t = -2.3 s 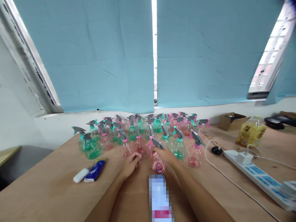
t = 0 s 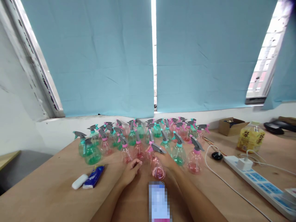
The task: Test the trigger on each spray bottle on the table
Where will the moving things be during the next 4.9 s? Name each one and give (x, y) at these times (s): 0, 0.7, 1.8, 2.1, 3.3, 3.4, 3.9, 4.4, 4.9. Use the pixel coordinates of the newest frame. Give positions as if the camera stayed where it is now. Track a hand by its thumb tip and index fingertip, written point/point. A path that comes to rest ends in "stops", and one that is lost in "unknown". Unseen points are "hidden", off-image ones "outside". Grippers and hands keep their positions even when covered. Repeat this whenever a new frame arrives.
pink spray bottle: (158, 166) (156, 165) (113, 165) (110, 159) stops
pink spray bottle: (126, 153) (126, 153) (126, 153) (126, 153) (130, 161) (135, 164) (153, 163) (155, 164) (156, 167)
left hand: (142, 162)/(141, 168) (144, 166)/(145, 166) (118, 171)/(111, 158) (114, 163)/(106, 151) (139, 169)/(136, 154) (141, 172)/(139, 157) (156, 169)/(158, 166) (138, 163)/(140, 164) (138, 163)/(139, 166)
right hand: (154, 155)/(151, 153) (153, 151)/(150, 148) (151, 154)/(146, 149) (154, 153)/(148, 151) (152, 153)/(150, 156) (149, 155)/(147, 152) (149, 152)/(147, 142) (151, 154)/(147, 147) (151, 157)/(148, 155)

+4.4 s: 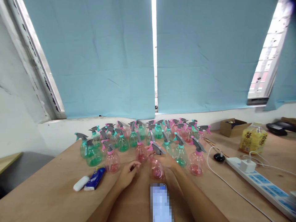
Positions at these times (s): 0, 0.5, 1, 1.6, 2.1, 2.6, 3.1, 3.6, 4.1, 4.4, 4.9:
pink spray bottle: (157, 166) (158, 169) (158, 169) (157, 167) (157, 168) (156, 168) (143, 166) (132, 160) (127, 158) (127, 158) (125, 158)
pink spray bottle: (141, 151) (141, 151) (141, 151) (141, 151) (141, 151) (141, 151) (141, 151) (141, 151) (141, 151) (138, 150) (143, 163)
left hand: (140, 165)/(141, 166) (139, 165)/(140, 168) (140, 165)/(141, 168) (143, 169)/(144, 173) (146, 176)/(147, 173) (146, 177)/(147, 173) (146, 174)/(142, 158) (135, 165)/(128, 153) (131, 162)/(124, 154) stops
right hand: (153, 156)/(149, 149) (152, 158)/(149, 157) (152, 158)/(151, 157) (152, 156)/(149, 154) (153, 156)/(149, 153) (152, 156)/(149, 153) (145, 158)/(145, 152) (144, 159)/(141, 152) (137, 152)/(134, 144) (136, 149)/(133, 142) (144, 154)/(140, 152)

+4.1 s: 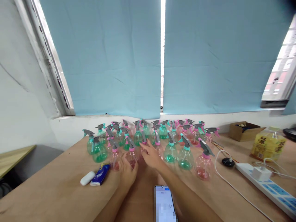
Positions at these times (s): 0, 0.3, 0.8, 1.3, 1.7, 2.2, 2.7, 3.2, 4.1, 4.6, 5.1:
pink spray bottle: (144, 148) (144, 148) (150, 162) (156, 166) (160, 166) (163, 167) (162, 167) (162, 167) (162, 168) (160, 166) (153, 160)
left hand: (136, 161)/(129, 152) (136, 160)/(128, 152) (136, 159)/(128, 152) (142, 164)/(140, 157) (144, 167)/(145, 161) (149, 173)/(152, 171) (150, 175)/(152, 172) (150, 175)/(153, 172) (150, 175)/(153, 171) (148, 171)/(149, 170) (150, 174)/(154, 168)
right hand: (142, 151)/(139, 143) (140, 148)/(138, 141) (149, 153)/(145, 151) (156, 157)/(162, 159) (155, 153)/(152, 146) (157, 157)/(152, 156) (157, 156)/(154, 154) (157, 157)/(153, 154) (157, 157)/(153, 154) (155, 155)/(152, 149) (151, 152)/(149, 144)

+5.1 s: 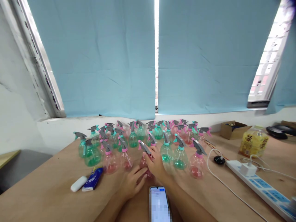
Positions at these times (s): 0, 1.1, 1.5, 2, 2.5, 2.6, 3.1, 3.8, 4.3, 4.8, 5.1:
pink spray bottle: (147, 162) (140, 158) (140, 157) (140, 154) stops
pink spray bottle: (154, 146) (154, 150) (156, 159) (156, 166) (155, 170) (155, 170) (156, 171) (155, 170) (155, 170) (156, 170) (155, 166)
left hand: (145, 176)/(149, 170) (143, 173)/(144, 161) (144, 174)/(144, 159) (144, 174)/(143, 159) (145, 174)/(143, 158) (145, 174)/(143, 159) (146, 176)/(146, 178) stops
right hand: (145, 153)/(143, 146) (152, 151)/(149, 145) (153, 150)/(157, 151) (150, 153)/(150, 147) (150, 157)/(148, 155) (149, 159)/(147, 156) (152, 160)/(150, 161) (152, 160)/(147, 159) (152, 160)/(149, 160) (152, 160)/(149, 160) (151, 155)/(149, 152)

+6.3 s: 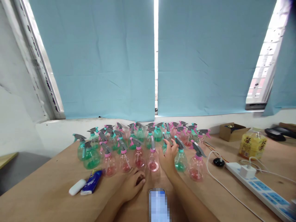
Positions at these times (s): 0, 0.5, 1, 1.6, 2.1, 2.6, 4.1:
pink spray bottle: (153, 159) (153, 159) (153, 159) (153, 158) (150, 155) (150, 153) (150, 153)
green spray bottle: (166, 151) (166, 153) (165, 160) (164, 161) (161, 161) (160, 167) (155, 171)
left hand: (145, 180)/(145, 180) (145, 180)/(145, 180) (146, 182)/(150, 175) (148, 184)/(150, 169) (148, 185)/(150, 169) (147, 183)/(149, 168) (144, 177)/(144, 182)
right hand: (162, 150)/(163, 142) (165, 148)/(162, 143) (162, 146)/(168, 141) (160, 146)/(163, 140) (160, 148)/(163, 141) (155, 155)/(151, 151) (151, 160)/(146, 160)

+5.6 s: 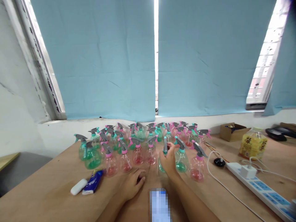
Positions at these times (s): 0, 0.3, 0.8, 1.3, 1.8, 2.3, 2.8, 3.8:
green spray bottle: (164, 160) (164, 156) (163, 152) stops
green spray bottle: (181, 160) (181, 160) (181, 160) (179, 161) (161, 171) (157, 171) stops
right hand: (163, 151)/(167, 143) (163, 150)/(166, 141) (167, 143)/(169, 136) (179, 146)/(176, 140) (158, 153)/(157, 148) (151, 158)/(145, 154) (153, 160)/(149, 160) (154, 161)/(148, 160)

